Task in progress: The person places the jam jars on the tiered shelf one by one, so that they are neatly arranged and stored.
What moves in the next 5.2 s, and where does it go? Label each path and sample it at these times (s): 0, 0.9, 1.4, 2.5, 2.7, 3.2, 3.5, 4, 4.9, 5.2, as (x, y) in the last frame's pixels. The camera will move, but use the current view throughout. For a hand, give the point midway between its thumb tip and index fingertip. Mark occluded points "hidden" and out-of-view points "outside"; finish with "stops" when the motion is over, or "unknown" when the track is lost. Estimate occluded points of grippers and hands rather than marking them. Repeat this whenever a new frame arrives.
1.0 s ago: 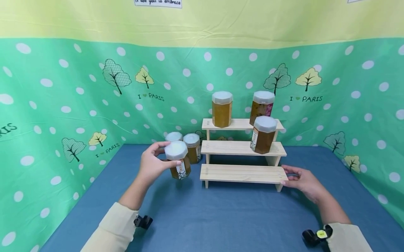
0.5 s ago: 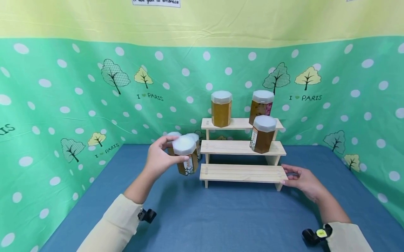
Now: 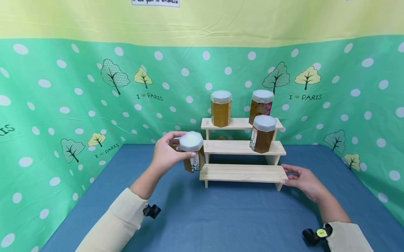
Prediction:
dark amber jam jar with white lid: (193, 152) (206, 142) (214, 138) (221, 134) stops
left hand: (188, 143) (202, 131) (212, 129) (218, 124) (219, 123) (214, 127) (210, 131) (203, 139) (183, 147) (172, 147)

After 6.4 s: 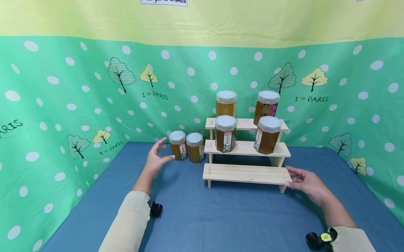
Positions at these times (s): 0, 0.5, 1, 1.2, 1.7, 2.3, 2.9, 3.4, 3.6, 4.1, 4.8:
orange jam jar with white lid: (179, 146) (179, 146) (179, 146) (178, 145) (178, 145) (178, 149) (177, 154) (177, 158) (177, 159) (178, 160) (182, 161)
left hand: (167, 147) (170, 143) (172, 138) (173, 137) (173, 138) (173, 143) (172, 148) (172, 151) (172, 152) (173, 153) (177, 154)

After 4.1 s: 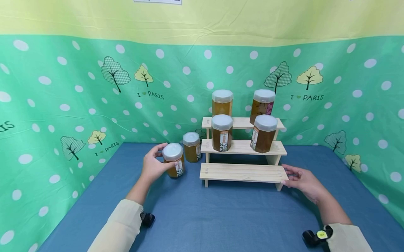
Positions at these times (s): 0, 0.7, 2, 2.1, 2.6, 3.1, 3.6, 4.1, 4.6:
orange jam jar with white lid: (174, 160) (178, 161) (192, 160) (193, 159) (202, 161) (209, 162) (218, 163) (227, 164) (241, 165)
left hand: (169, 153) (173, 154) (187, 152) (189, 152) (198, 153) (206, 154) (215, 154) (226, 155) (241, 156)

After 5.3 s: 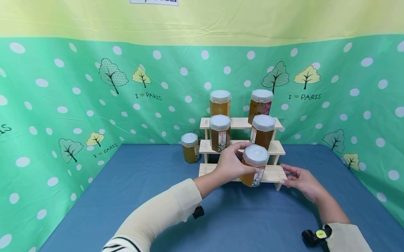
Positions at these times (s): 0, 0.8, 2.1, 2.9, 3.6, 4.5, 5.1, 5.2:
orange jam jar with white lid: (254, 166) (263, 164) (265, 161) stops
left hand: (254, 156) (263, 155) (259, 154) (243, 152) (224, 151) (198, 149) (182, 148) (181, 147)

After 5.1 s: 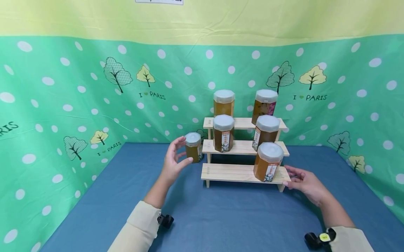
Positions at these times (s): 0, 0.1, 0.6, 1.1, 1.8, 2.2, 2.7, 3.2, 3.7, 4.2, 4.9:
golden yellow jam jar with white lid: (194, 148) (194, 148) (194, 148) (194, 148) (194, 148) (193, 148) (194, 147) (193, 148) (193, 150) (190, 154) (187, 161)
left hand: (185, 147) (184, 147) (179, 146) (181, 146) (187, 142) (189, 141) (187, 141) (190, 140) (188, 144) (186, 148) (183, 154)

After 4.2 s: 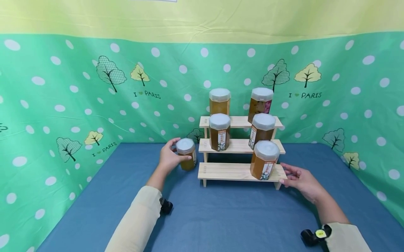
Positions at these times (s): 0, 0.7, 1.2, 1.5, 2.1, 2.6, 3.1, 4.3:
golden yellow jam jar with white lid: (186, 154) (184, 161) (182, 163) (183, 163) (185, 160) (190, 160) (198, 162) (217, 162)
left hand: (182, 147) (180, 153) (179, 155) (179, 155) (181, 152) (187, 152) (196, 154) (214, 155)

